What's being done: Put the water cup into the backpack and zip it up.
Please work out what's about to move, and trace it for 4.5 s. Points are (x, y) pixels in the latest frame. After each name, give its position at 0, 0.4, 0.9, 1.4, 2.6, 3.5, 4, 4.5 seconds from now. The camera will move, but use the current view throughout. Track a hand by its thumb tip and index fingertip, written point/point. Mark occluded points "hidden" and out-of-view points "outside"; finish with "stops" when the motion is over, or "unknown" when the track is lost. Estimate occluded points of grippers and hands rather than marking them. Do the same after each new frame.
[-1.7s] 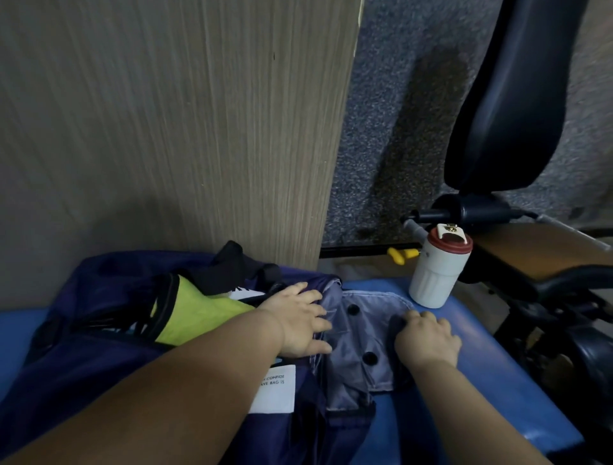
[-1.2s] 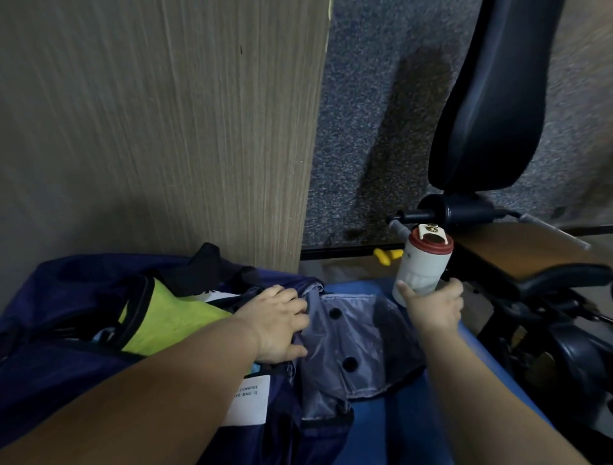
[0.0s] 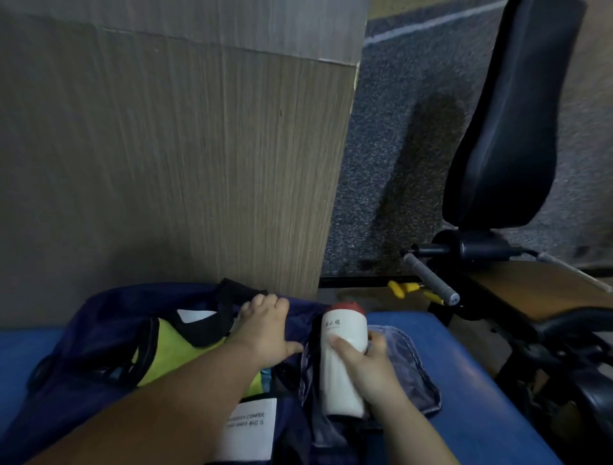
white cup with red lid: (344, 361) (332, 371) (306, 373) (314, 380) stops
navy blue duffel bag: (196, 379) (195, 373) (200, 372) (198, 375) (177, 418) (116, 436) (84, 435) (80, 451)
left hand: (305, 341)/(288, 305) (295, 315)/(287, 322) (281, 284)/(267, 302) (288, 314)/(307, 297) (80, 353)/(84, 330) outside/(8, 371) outside outside
right hand: (329, 335)/(357, 335) (320, 348)/(356, 332) (316, 353)/(317, 334) (407, 372)/(454, 376) (271, 347)/(283, 326) (43, 417)/(64, 423) (10, 363)/(47, 406) outside

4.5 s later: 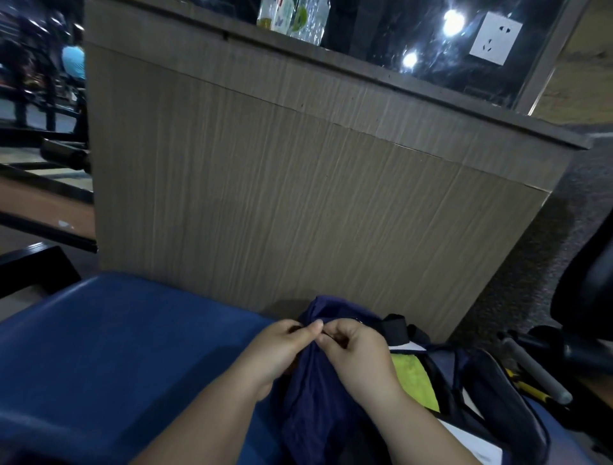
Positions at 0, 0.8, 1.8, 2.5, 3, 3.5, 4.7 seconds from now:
navy blue duffel bag: (393, 398) (377, 390) (357, 394) (358, 398) (368, 392) (377, 389) (352, 370)
left hand: (324, 316)/(317, 330) (296, 300)/(291, 316) (377, 343)/(379, 337) (421, 359)/(409, 332) (434, 342)/(424, 340) (434, 357)/(424, 351) (460, 360)/(432, 357)
right hand: (317, 336)/(314, 340) (359, 330)/(365, 342) (388, 349)/(392, 356) (436, 353)/(444, 363) (471, 351)/(480, 367) (489, 375)/(498, 385) (519, 415)/(560, 417)

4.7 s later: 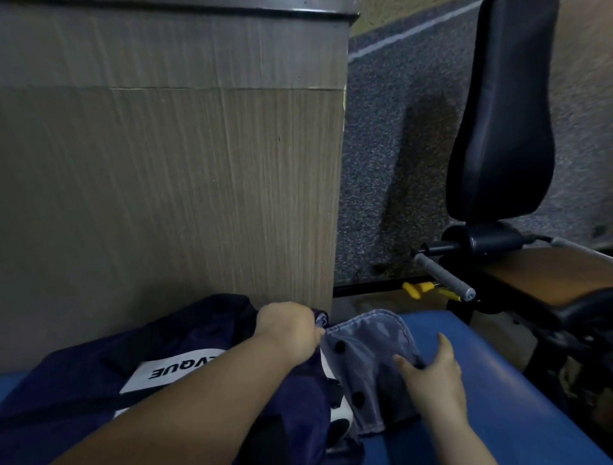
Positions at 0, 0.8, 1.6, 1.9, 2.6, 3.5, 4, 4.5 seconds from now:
navy blue duffel bag: (187, 398) (209, 390) (208, 399) (198, 402) (198, 408) (206, 411) (214, 399) (213, 400)
left hand: (322, 322)/(298, 329) (281, 347)/(318, 331) (313, 357)/(304, 350) (318, 375)/(308, 361) (315, 329)/(330, 330) (299, 315)/(312, 316) (304, 333)/(325, 336) (313, 333)/(322, 338)
right hand: (397, 352)/(441, 333) (341, 403)/(317, 359) (322, 358)/(331, 328) (323, 348)/(319, 338) (328, 338)/(326, 343) (304, 356)/(310, 360) (319, 334)/(320, 336) (319, 338)/(324, 345)

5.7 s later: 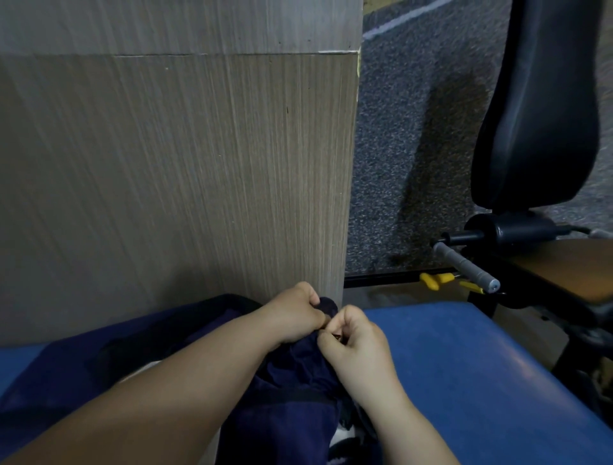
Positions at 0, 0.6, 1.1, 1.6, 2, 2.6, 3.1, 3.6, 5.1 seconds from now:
navy blue duffel bag: (201, 388) (208, 384) (222, 379) (214, 396) (204, 397) (211, 391) (209, 388) (210, 388) (182, 426)
left hand: (329, 317)/(320, 302) (323, 294)/(315, 284) (297, 264)/(298, 262) (349, 318)/(339, 314) (300, 344)/(319, 340) (339, 332)/(346, 309) (318, 321)/(321, 324) (298, 310)/(291, 311) (244, 403)/(263, 390)
right hand: (320, 336)/(329, 340) (326, 336)/(324, 335) (332, 337)/(336, 334) (339, 323)/(348, 319) (342, 322)/(351, 319) (349, 320)/(354, 316) (339, 328)/(349, 323) (368, 378)/(363, 368) (303, 352)/(279, 333)

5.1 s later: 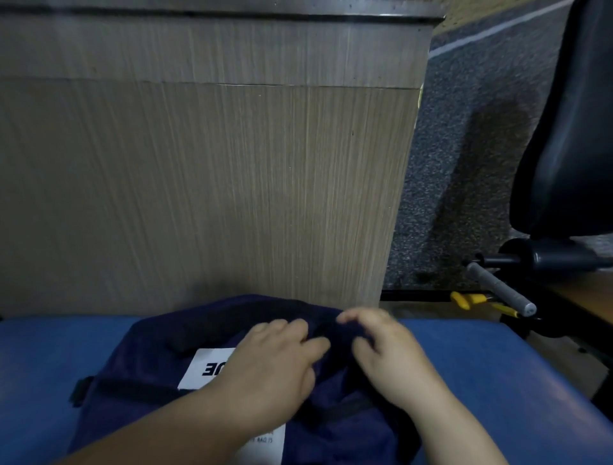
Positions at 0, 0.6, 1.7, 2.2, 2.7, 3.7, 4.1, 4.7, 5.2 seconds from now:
navy blue duffel bag: (254, 388) (257, 388) (253, 403) (252, 399) (250, 403) (257, 407) (266, 387) (270, 383) (270, 377)
left hand: (306, 376)/(318, 369) (293, 350)/(298, 343) (251, 392)/(246, 390) (260, 411)/(280, 343) (267, 420)/(279, 390) (249, 410)/(268, 336) (264, 360)/(269, 329) (241, 368)/(254, 313) (207, 387)/(236, 327)
right hand: (355, 341)/(334, 322) (324, 391)/(326, 341) (314, 387)/(282, 347) (307, 392)/(275, 373) (321, 391)/(318, 392) (290, 347)/(295, 329) (261, 431)/(254, 361) (216, 420)/(232, 404) (249, 366)/(260, 364)

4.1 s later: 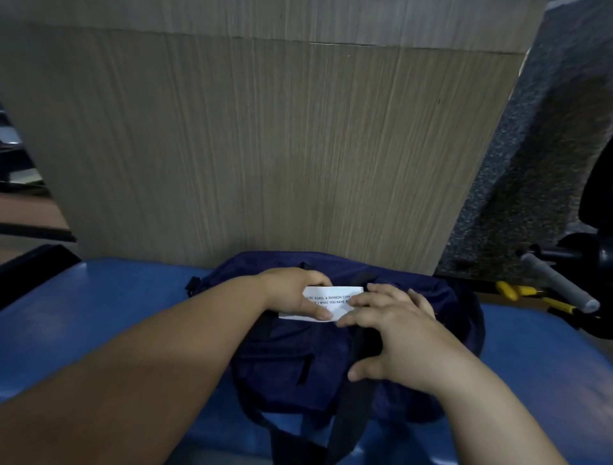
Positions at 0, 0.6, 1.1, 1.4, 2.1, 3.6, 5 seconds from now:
navy blue duffel bag: (335, 340) (342, 337) (343, 331) (340, 328) (327, 349) (326, 341) (305, 329)
left hand: (331, 318)/(332, 292) (313, 321)/(321, 275) (283, 333)/(306, 285) (277, 337)/(288, 277) (224, 291)/(189, 281) (281, 225)/(279, 201) (374, 314)/(359, 299)
right hand: (340, 375)/(329, 315) (297, 360)/(308, 350) (327, 319)/(335, 318) (345, 300)/(355, 285) (390, 319)/(406, 321) (433, 280)/(441, 263) (376, 318)/(383, 300)

